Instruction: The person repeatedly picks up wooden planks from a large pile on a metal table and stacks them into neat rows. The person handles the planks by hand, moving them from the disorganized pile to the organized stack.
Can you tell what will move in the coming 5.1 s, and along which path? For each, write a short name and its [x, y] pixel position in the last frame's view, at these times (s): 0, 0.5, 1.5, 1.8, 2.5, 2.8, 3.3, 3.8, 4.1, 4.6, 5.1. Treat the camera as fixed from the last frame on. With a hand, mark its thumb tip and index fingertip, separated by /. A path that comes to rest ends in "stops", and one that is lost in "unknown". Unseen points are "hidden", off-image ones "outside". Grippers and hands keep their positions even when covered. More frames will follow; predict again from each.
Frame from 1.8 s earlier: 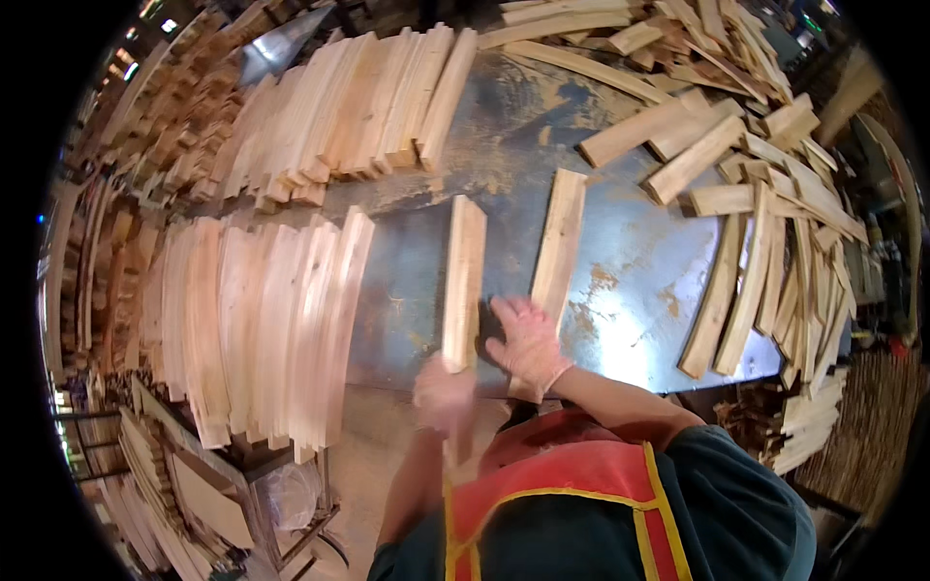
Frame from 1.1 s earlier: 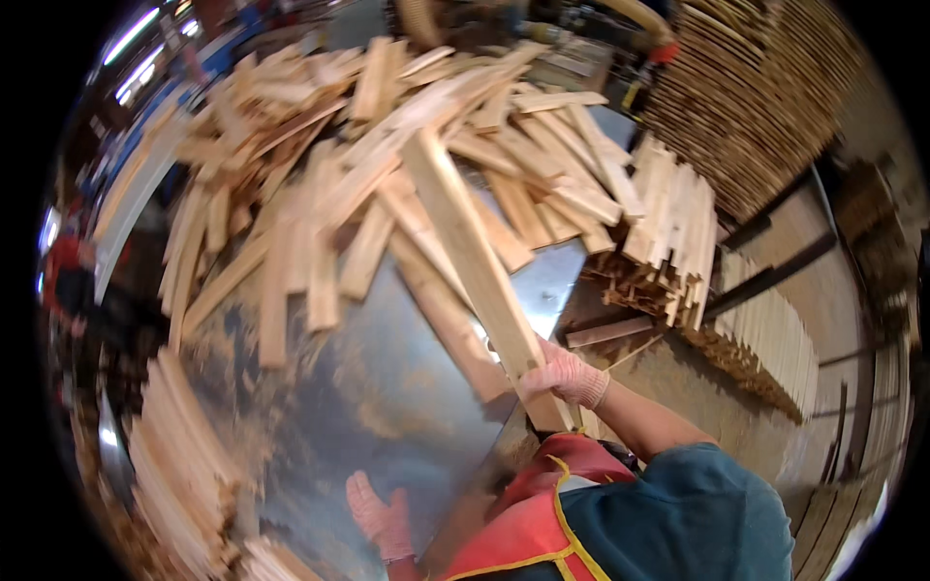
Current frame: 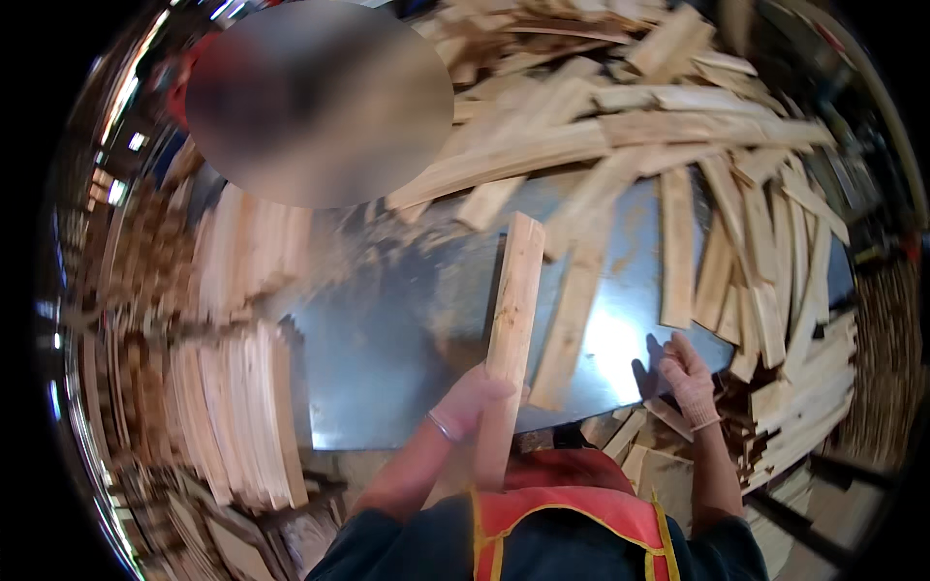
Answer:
pale wooden plank: [509, 341] [286, 408] [288, 413] [288, 413] [288, 413] [288, 413] [288, 413] [288, 413] hidden hidden hidden
tan wooden plank: [712, 131] [712, 131] [575, 211] [451, 289] [392, 370] [362, 384] [366, 375] [351, 361] [320, 376] hidden hidden
long pale wooden plank: [501, 160] [501, 160] [501, 160] [501, 160] [501, 160] [501, 160] [348, 260] [359, 359] [325, 374] hidden hidden
pale wooden plank: hidden hidden [463, 173] [463, 173] [463, 173] [480, 170] [351, 235] [340, 360] [319, 374] hidden hidden
tan wooden plank: hidden hidden [629, 178] [629, 178] [629, 178] [629, 178] [629, 178] [629, 178] [629, 178] [613, 226] [557, 276]
pale wooden plank: hidden hidden hidden hidden hidden hidden hidden [649, 87] [649, 87] [649, 87] [620, 127]
left hand: [507, 385]/[516, 367] [306, 428]/[288, 411] [433, 401]/[416, 363] [448, 414]/[456, 380] [393, 393]/[398, 389] [375, 404]/[370, 400] [373, 397]/[370, 395] [365, 393]/[347, 376] [328, 410]/[311, 395] [349, 392]/[322, 371] [500, 370]/[476, 318]
right hand: [668, 364]/[677, 338] [563, 304]/[563, 304] [512, 228]/[503, 187] [456, 225]/[429, 227] [416, 389]/[415, 376] [526, 178]/[516, 150] [410, 244]/[393, 205] [373, 426]/[388, 397] [433, 332]/[449, 313] [611, 241]/[614, 236] [659, 160]/[656, 165]

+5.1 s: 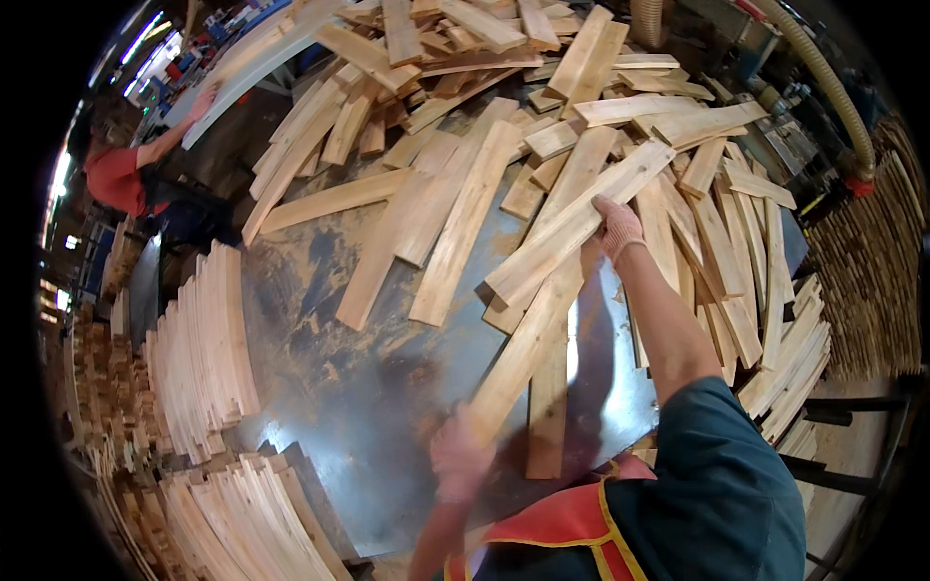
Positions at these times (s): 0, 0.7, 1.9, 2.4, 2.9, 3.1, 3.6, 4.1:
tan wooden plank: [523, 349] [393, 466] hidden hidden hidden hidden hidden hidden
pale wooden plank: [581, 221] [358, 532] hidden hidden hidden hidden hidden hidden
pale wooden plank: hidden [493, 258] [445, 376] [364, 489] hidden hidden hidden hidden
tan wooden plank: hidden hidden [439, 331] [364, 484] hidden hidden hidden hidden
tan wooden plank: hidden [622, 183] [622, 183] [622, 183] [496, 333] [454, 394] [451, 391] [368, 512]
pale wooden plank: hidden hidden hidden [642, 257] [642, 257] [642, 257] [500, 370] [365, 536]
left hand: [494, 450]/[454, 410] [432, 522]/[412, 511] [440, 501]/[390, 478] [396, 534]/[384, 531] [391, 529]/[345, 518] [456, 486]/[407, 461] [445, 466]/[411, 444] [426, 539]/[416, 534]
right hand: [599, 196]/[594, 200] [419, 496]/[426, 479] [439, 395]/[444, 376] [442, 443]/[442, 431] [534, 273]/[540, 260] [549, 275]/[548, 269] [551, 330]/[535, 318] [479, 447]/[483, 419]

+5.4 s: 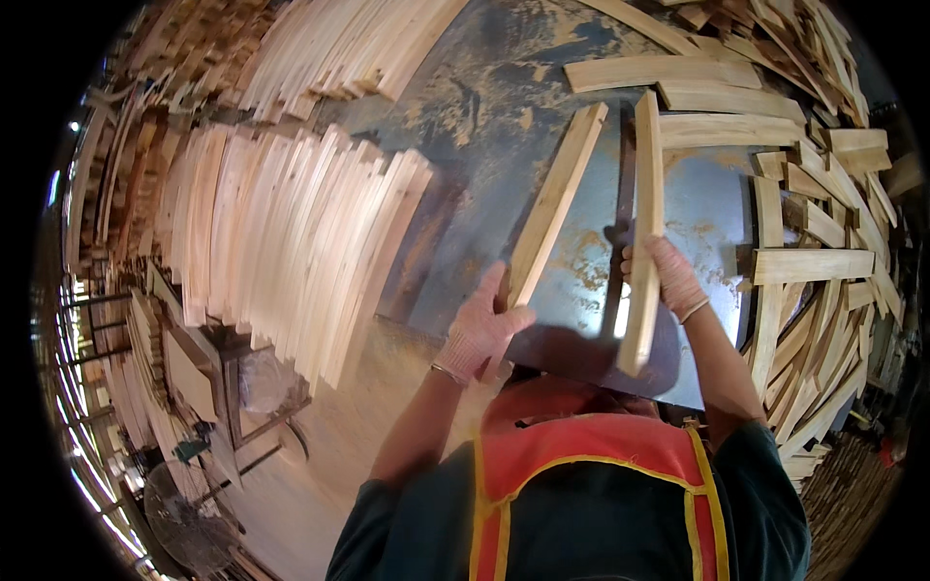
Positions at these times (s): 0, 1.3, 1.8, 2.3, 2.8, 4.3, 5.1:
knotted tan wooden plank: [549, 225] [412, 252] [414, 251] [406, 250] [399, 254] hidden hidden
curved wooden plank: [644, 232] [416, 254] [424, 248] [414, 242] [404, 257] hidden hidden
pale wooden plank: [814, 264] [803, 265] [638, 239] [474, 280] [449, 240] hidden hidden
long tan wooden plank: hidden hidden [654, 184] [654, 184] [654, 184] [443, 263] hidden
curved wooden plank: hidden hidden hidden [756, 315] [756, 315] [756, 315] [675, 286]
tan wooden plank: hidden hidden hidden [823, 258] [823, 258] [823, 258] [847, 283]
left hand: [522, 310]/[497, 271] [395, 337]/[380, 305] [391, 343]/[373, 316] [440, 338]/[400, 296] [420, 299]/[404, 263] [434, 301]/[407, 276] [607, 332]/[608, 278]
right hand: [644, 236]/[634, 237] [690, 263]/[692, 230] [612, 220]/[621, 182] [471, 229]/[469, 226] [500, 228]/[506, 202] [439, 315]/[456, 276] [746, 285]/[766, 277]

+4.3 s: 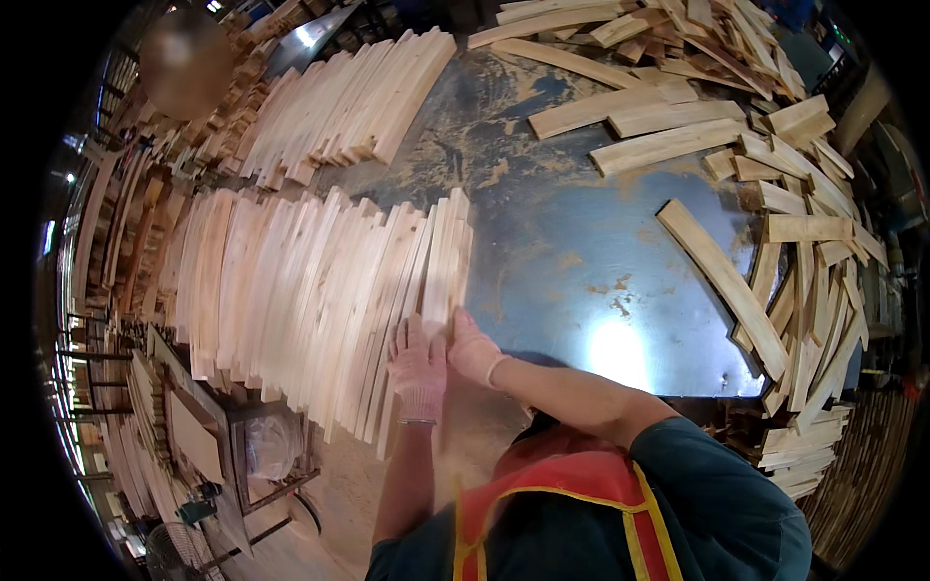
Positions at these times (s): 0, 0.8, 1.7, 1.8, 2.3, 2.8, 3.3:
curved wooden plank: [725, 283] [650, 276] [576, 292] [553, 292] hidden hidden hidden
tan wooden plank: [808, 228] [780, 224] [602, 292] [576, 292] hidden hidden hidden
tan wooden plank: hidden [756, 287] [756, 287] [756, 287] [716, 300] [646, 267] [589, 287]
pinkish wooden plank: hidden [795, 225] [795, 225] [795, 225] [795, 225] [775, 231] [635, 287]
left hand: [441, 337]/[413, 318] [604, 341]/[594, 290] [546, 351]/[532, 330] [517, 356]/[501, 338] [547, 349]/[525, 304] [615, 351]/[605, 302] [579, 350]/[568, 335]
right hand: [447, 348]/[458, 314] [719, 266]/[736, 256] [584, 336]/[586, 322] [636, 312]/[639, 296] [697, 327]/[721, 304] [758, 239]/[756, 235] [604, 346]/[606, 328]

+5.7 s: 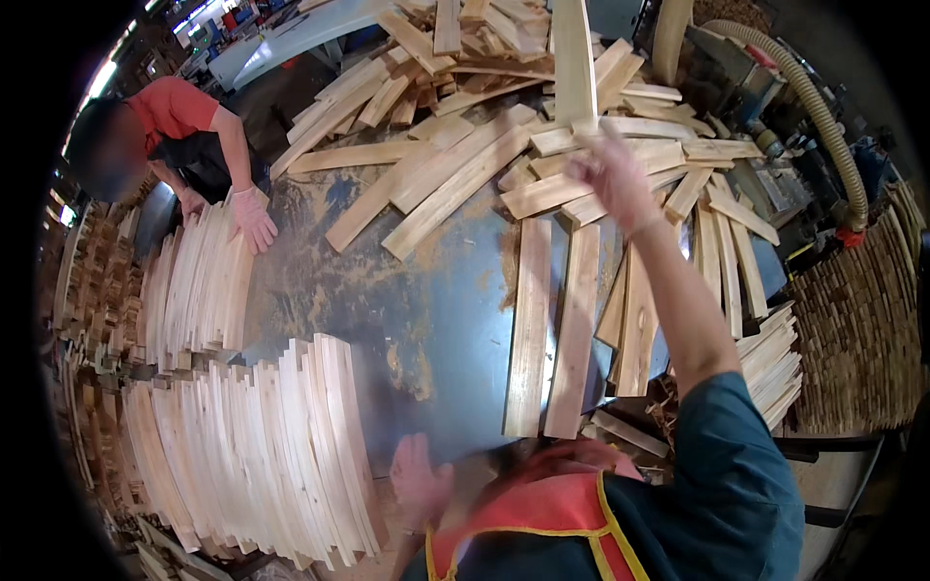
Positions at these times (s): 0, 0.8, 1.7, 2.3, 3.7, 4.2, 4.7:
pale wooden plank: [529, 327] [507, 321] [364, 451] hidden hidden hidden hidden
pale wooden plank: [589, 182] [510, 234] [515, 307] [391, 362] hidden hidden hidden
knotted wooden plank: hidden hidden [537, 212] [512, 228] [765, 406] hidden hidden
pale wooden plank: hidden hidden hidden hidden [573, 200] [530, 196] [370, 449]
curved wooden plank: hidden hidden hidden hidden [693, 307] [693, 307] [474, 358]
left hand: [446, 469]/[416, 438] [499, 419]/[479, 392] [456, 446]/[432, 421] [420, 440]/[420, 439] [505, 283]/[501, 223] [526, 305]/[524, 278] [426, 494]/[398, 483]
right hand: [585, 166]/[585, 152] [541, 240]/[520, 205] [506, 335]/[511, 313] [503, 267]/[496, 232] [745, 414]/[748, 413] [708, 320]/[713, 302] [476, 371]/[472, 356]

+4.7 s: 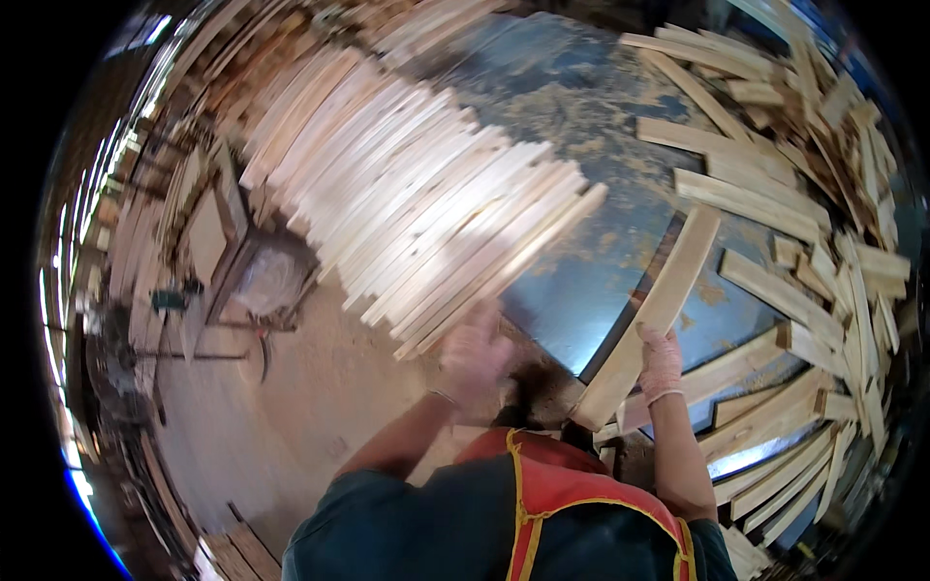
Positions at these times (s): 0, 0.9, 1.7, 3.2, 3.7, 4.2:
curved wooden plank: [654, 312] [526, 267] hidden hidden hidden hidden
bundle of wooden planks: hidden [494, 261] [494, 261] [629, 109] [521, 246] [491, 247]
left hand: [499, 347]/[490, 315] [389, 267]/[406, 253] [333, 218]/[299, 208] [560, 127]/[506, 67] [428, 258]/[447, 232] [337, 261]/[317, 238]
right hand: [643, 321]/[648, 309] [681, 282]/[700, 260] [724, 241]/[725, 248] [707, 169]/[720, 168] [540, 332]/[559, 301] [522, 278]/[545, 257]

